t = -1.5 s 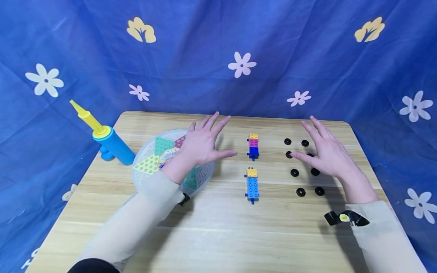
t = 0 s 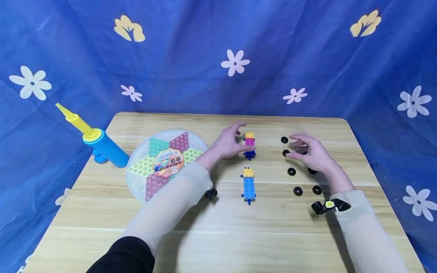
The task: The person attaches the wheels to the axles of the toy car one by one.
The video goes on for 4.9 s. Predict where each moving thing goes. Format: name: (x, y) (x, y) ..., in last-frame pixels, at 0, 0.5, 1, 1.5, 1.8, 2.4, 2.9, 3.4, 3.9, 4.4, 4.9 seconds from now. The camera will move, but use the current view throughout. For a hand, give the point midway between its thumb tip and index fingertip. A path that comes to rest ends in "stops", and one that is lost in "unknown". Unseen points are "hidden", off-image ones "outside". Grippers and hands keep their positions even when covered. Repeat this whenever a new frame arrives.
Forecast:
small black toy wheel: (286, 153) (286, 153) (287, 152) (286, 153) (287, 153) (286, 152) (286, 153) (286, 153) (287, 148) (277, 150) (266, 156)
left hand: (239, 134) (244, 136) (244, 137) (243, 139) (241, 139) (242, 145) (242, 146) (239, 140) (242, 139) (242, 142) (235, 141)
right hand: (277, 146) (275, 151) (274, 153) (273, 154) (274, 154) (273, 153) (273, 153) (273, 154) (274, 148) (265, 151) (254, 158)

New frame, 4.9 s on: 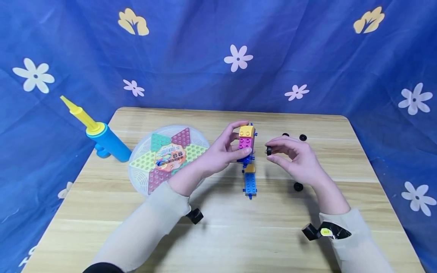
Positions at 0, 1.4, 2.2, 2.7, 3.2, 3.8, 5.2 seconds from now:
toy car with yellow, pink and dark blue blocks: (247, 143) (247, 155) (246, 154) (247, 153) (248, 155) (251, 156) (252, 154)
small black toy wheel: (269, 151) (262, 164) (260, 166) (258, 166) (260, 167) stops
left hand: (238, 136) (240, 156) (238, 155) (239, 153) (241, 154) stops
right hand: (257, 153) (251, 166) (249, 169) (248, 168) (249, 170) stops

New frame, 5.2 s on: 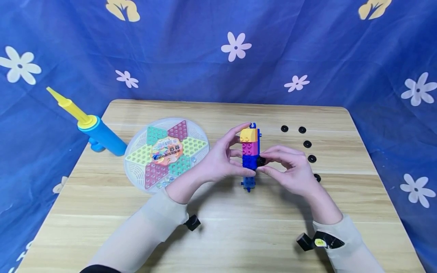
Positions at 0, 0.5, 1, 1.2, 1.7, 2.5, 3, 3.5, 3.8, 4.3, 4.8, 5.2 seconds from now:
toy car with yellow, pink and dark blue blocks: (251, 149) (250, 148) (249, 145) (252, 147) (255, 151) (253, 153) (246, 152) (241, 151) stops
small black toy wheel: (261, 161) (260, 162) (256, 162) (258, 165) (259, 170) (254, 172) (249, 170) (245, 168) stops
left hand: (241, 148) (244, 144) (240, 141) (243, 145) (245, 149) (245, 149) (238, 147) (233, 145) stops
right hand: (250, 165) (246, 167) (249, 157) (251, 152) (248, 154) (249, 156) (258, 153) (276, 142) (283, 138) (294, 135) (296, 142) (296, 143)

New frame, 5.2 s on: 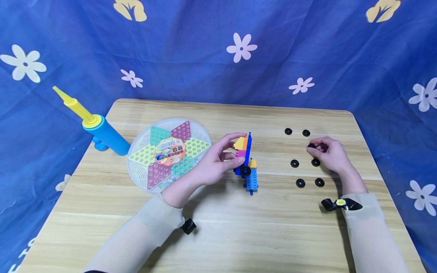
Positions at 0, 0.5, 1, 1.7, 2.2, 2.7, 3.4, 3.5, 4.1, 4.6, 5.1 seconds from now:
toy car with yellow, pink and dark blue blocks: (242, 153) (243, 153) (245, 154) (248, 155) (250, 156) (251, 156) (251, 161) (250, 162) (248, 167) (245, 168) (245, 165)
small black toy wheel: (246, 171) (246, 170) (249, 172) (252, 173) (254, 173) (255, 174) (256, 177) (254, 178) (253, 181) (249, 183) (250, 180)
small black toy wheel: (312, 146) (317, 138) (309, 136) (291, 144) (276, 146) (264, 150) (258, 154) (257, 156) (257, 159) (252, 158) (251, 156)
left hand: (234, 147) (235, 146) (236, 147) (240, 149) (242, 149) (243, 150) (242, 146) (242, 146) (240, 153) stops
right hand: (300, 145) (304, 138) (296, 136) (277, 142) (261, 145) (250, 150) (244, 153) (243, 155) (241, 156) stops

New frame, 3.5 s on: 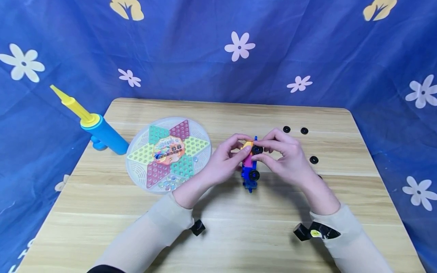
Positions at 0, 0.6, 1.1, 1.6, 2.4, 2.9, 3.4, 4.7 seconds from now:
left hand: (241, 144) (240, 151) (237, 153) (237, 150) (238, 148) (237, 145) (239, 148) (237, 156)

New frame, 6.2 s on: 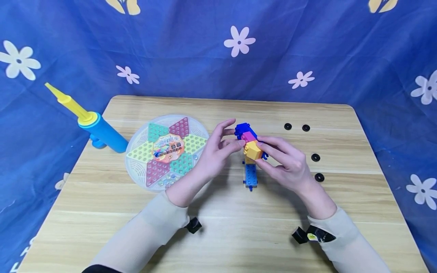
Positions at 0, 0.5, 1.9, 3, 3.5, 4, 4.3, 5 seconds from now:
toy car with yellow, pink and dark blue blocks: (250, 143) (247, 145) (240, 144) (235, 145) (236, 145) (236, 149) (236, 150) (239, 146)
small black toy wheel: hidden hidden (247, 150) (243, 154) (244, 153) (245, 159) (245, 161) (249, 158)
small black toy wheel: (306, 128) (306, 128) (306, 128) (306, 128) (309, 127) (301, 133) (286, 147) (255, 172)
left hand: (228, 130) (230, 131) (228, 133) (224, 134) (224, 135) (224, 141) (224, 143) (227, 138)
right hand: (245, 152) (242, 157) (258, 145) (288, 125) (296, 124) (289, 128) (275, 138) (247, 162)

